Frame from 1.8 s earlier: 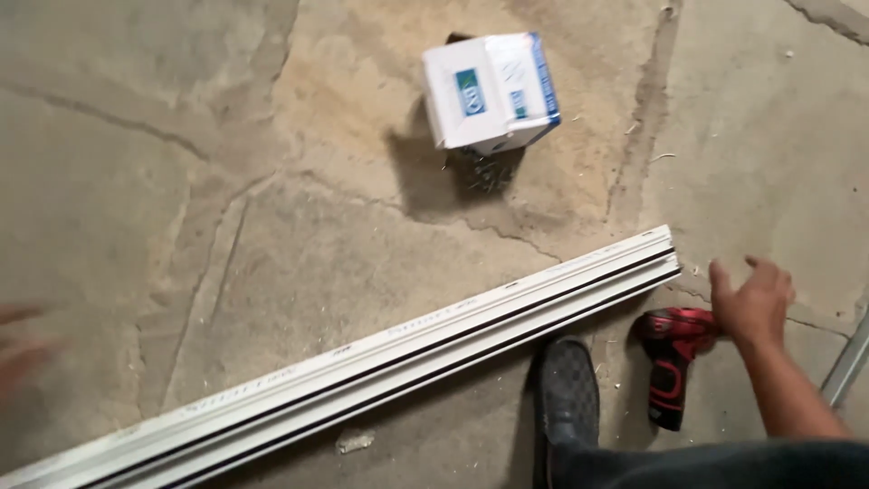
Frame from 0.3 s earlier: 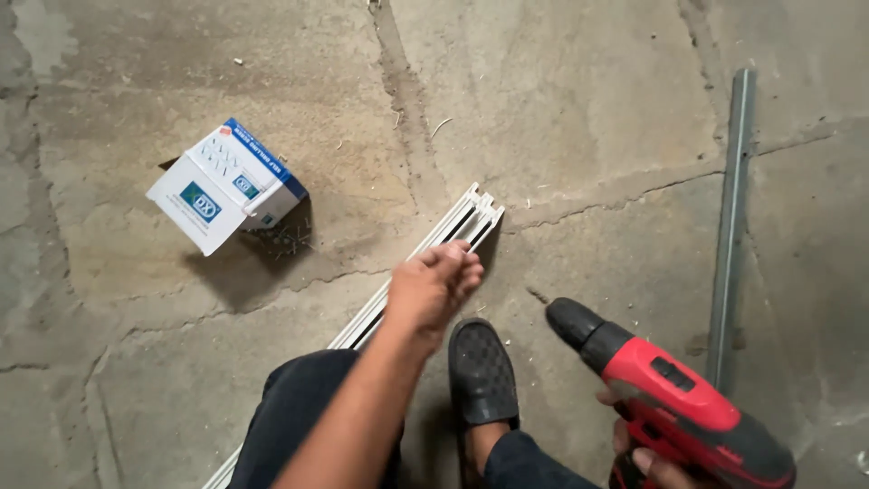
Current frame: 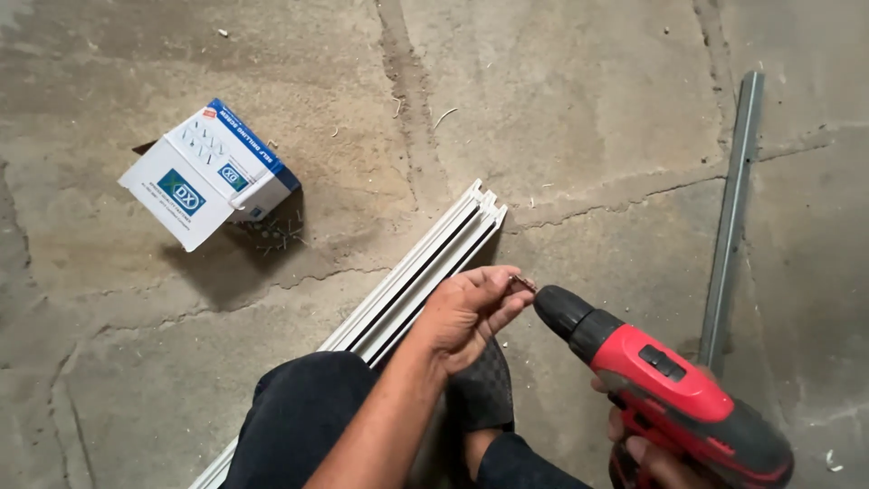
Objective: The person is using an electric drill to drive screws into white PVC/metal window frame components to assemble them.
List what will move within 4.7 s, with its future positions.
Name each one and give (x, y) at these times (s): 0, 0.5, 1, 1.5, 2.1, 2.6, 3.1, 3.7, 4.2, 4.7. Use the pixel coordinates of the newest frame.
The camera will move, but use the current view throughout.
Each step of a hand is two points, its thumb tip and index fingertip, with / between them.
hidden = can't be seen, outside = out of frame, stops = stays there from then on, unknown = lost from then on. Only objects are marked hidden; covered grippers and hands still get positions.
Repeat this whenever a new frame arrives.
red and black cordless drill: (672, 401) (687, 386) (619, 326) (564, 260) (568, 247) (594, 238) (615, 259) (605, 264) (650, 243) (647, 261)
small self-drilling screw: (519, 280) (519, 275) (511, 255) (485, 239) (485, 238) (462, 228) (426, 213) (426, 213) hidden hidden
left hand: (498, 270)/(515, 275) (507, 265)/(524, 274) (508, 249)/(518, 259) (500, 246)/(510, 242) (506, 251)/(515, 252) (532, 225)/(513, 221) (625, 265)/(580, 246) (624, 275)/(582, 251) (490, 237)/(494, 231) (471, 218)/(472, 214)
right hand: (629, 439)/(629, 378) (648, 428)/(654, 381) (620, 360)/(627, 325) (569, 300)/(575, 276) (571, 289)/(558, 259) (587, 282)/(568, 251) (621, 304)/(608, 282) (610, 299)/(614, 272) (628, 285)/(612, 253) (618, 301)/(607, 257)

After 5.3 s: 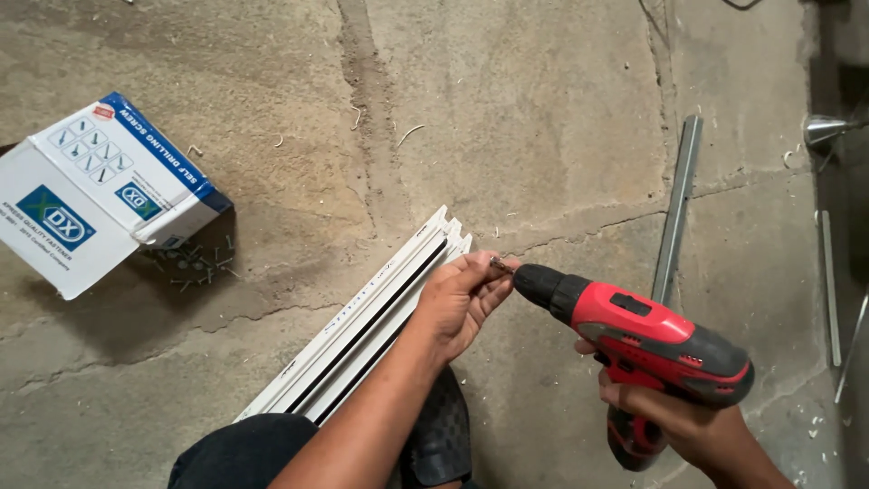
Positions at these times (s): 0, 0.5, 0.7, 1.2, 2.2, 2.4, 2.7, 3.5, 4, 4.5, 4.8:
red and black cordless drill: (645, 346) (642, 352) (622, 356) (583, 324) (602, 319) (612, 314) (611, 315) (606, 300) (586, 296) (567, 284) (586, 328)
small self-drilling screw: (496, 262) (496, 262) (500, 265) (478, 273) (457, 270) (457, 270) (457, 270) hidden hidden (469, 264) (463, 269)
left hand: (483, 252)/(498, 258) (487, 254)/(507, 266) (493, 258)/(505, 269) (490, 276)/(505, 277) (567, 293)/(537, 271) (658, 347)/(595, 304) (655, 341)/(590, 309) (462, 262)/(471, 252) (462, 268)/(470, 266) (465, 257)/(477, 251) (628, 341)/(583, 300)
right hand: (612, 390)/(599, 332) (627, 391)/(626, 348) (614, 384)/(596, 305) (579, 368)/(588, 355) (571, 364)/(562, 335) (607, 370)/(598, 346) (607, 361)/(598, 323) (593, 345)/(571, 305) (576, 341)/(550, 299) (580, 327)/(573, 306) (579, 338)/(575, 307)

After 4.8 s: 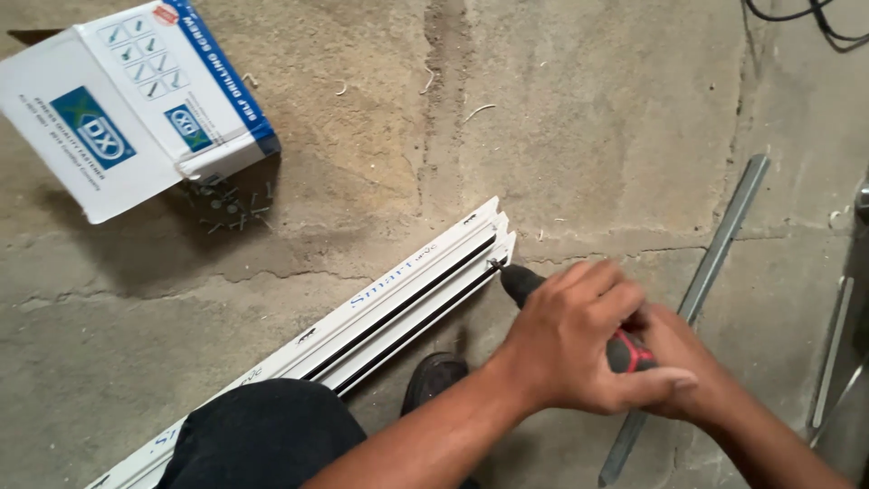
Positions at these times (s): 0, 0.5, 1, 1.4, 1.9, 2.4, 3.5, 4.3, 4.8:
red and black cordless drill: (619, 350) (628, 287) (629, 325) (627, 318) (646, 246) (650, 315) (624, 336) (618, 339) (618, 347)
left hand: (679, 376)/(629, 324) (697, 290)/(640, 293) (691, 345)/(630, 328) (686, 328)/(629, 319) (708, 282)/(615, 246) (701, 376)/(626, 295) (666, 398)/(601, 315) (651, 400)/(591, 315) (648, 404)/(590, 317)
right hand: (603, 357)/(600, 325) (638, 332)/(624, 297) (629, 358)/(634, 323) (634, 347)/(635, 316) (667, 289)/(656, 267) (638, 371)/(638, 327) (611, 373)/(614, 359) (618, 379)/(621, 353) (609, 378)/(612, 351)

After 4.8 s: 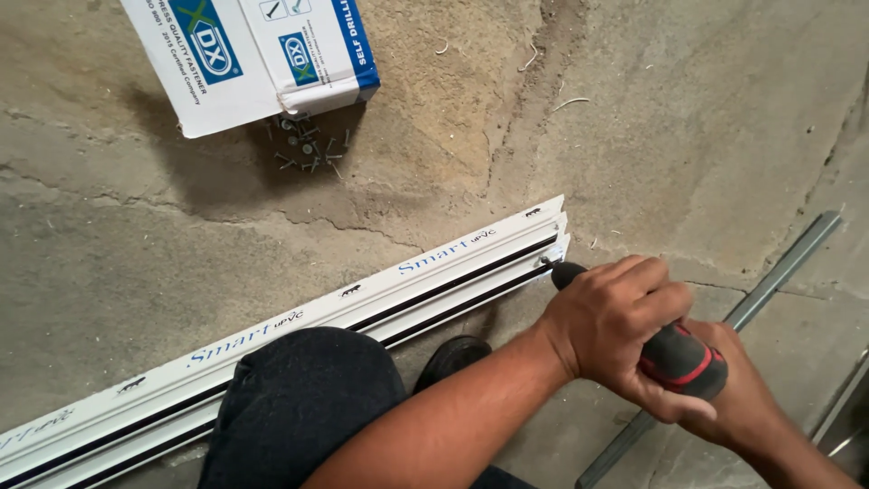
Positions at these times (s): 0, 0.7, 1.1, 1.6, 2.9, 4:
red and black cordless drill: (669, 353) (657, 346) (619, 333) (590, 314) (683, 343) (676, 355)
left hand: (706, 413)/(654, 319) (697, 415)/(644, 329) (371, 248)/(384, 228) (256, 200)/(272, 183) (468, 195)/(470, 177) (507, 227)/(511, 239)
right hand: (648, 384)/(654, 357) (646, 385)/(647, 358) (631, 367)/(618, 327) (610, 355)/(591, 303) (662, 376)/(664, 351) (643, 391)/(651, 373)

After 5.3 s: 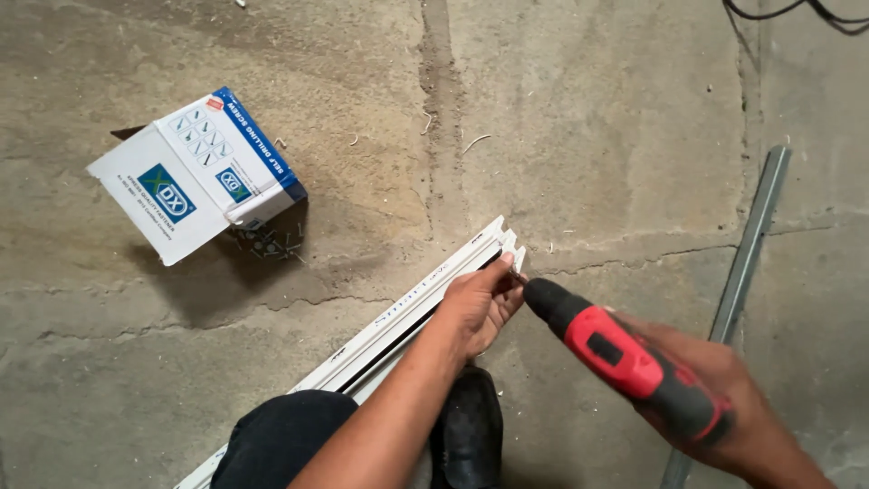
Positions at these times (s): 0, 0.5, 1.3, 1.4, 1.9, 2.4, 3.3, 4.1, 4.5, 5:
red and black cordless drill: (635, 367) (589, 322) (641, 337) (655, 341) (625, 347) (613, 322) (614, 306) (636, 291) (634, 292) (623, 293)
small self-drilling screw: (512, 273) (498, 261) (508, 260) (518, 263) (517, 257) (511, 256) (506, 262) (498, 248) stops
left hand: (502, 255)/(511, 270) (501, 269)/(518, 264) (487, 255)/(513, 263) (491, 249)/(514, 260) (500, 245)/(523, 254) (508, 262)/(537, 264) (511, 273)/(542, 268) (666, 318)/(610, 294) (658, 319)/(608, 294) (646, 319)/(594, 290)
right hand: (632, 385)/(624, 327) (581, 362)/(592, 339) (617, 381)/(635, 361) (628, 390)/(643, 363) (611, 384)/(609, 339) (600, 364)/(614, 347) (605, 350)/(613, 329) (645, 339)/(638, 323) (645, 334)/(635, 316) (617, 321)/(627, 280)

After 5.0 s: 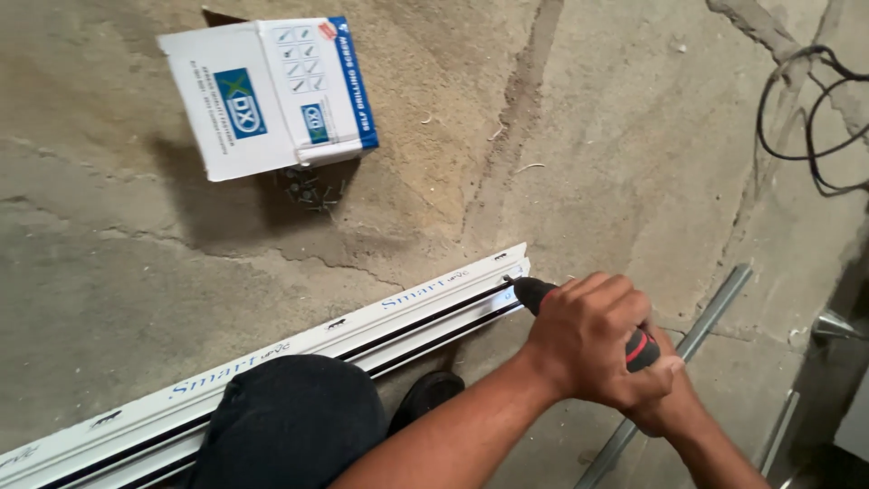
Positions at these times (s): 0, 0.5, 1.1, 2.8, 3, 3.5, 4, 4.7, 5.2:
red and black cordless drill: (625, 342) (608, 329) (611, 316) outside outside outside outside hidden hidden
white PVC window frame profile: (339, 346) (339, 346) (339, 346) (88, 484) (90, 484) outside (479, 347) (421, 375) (421, 375)
left hand: (670, 365)/(617, 333) (660, 353)/(609, 325) (658, 338)/(608, 310) outside outside outside (284, 458)/(282, 405) outside (26, 442)/(36, 433)
right hand: (595, 368)/(608, 334) (594, 357)/(607, 325) (601, 341)/(610, 318) unknown

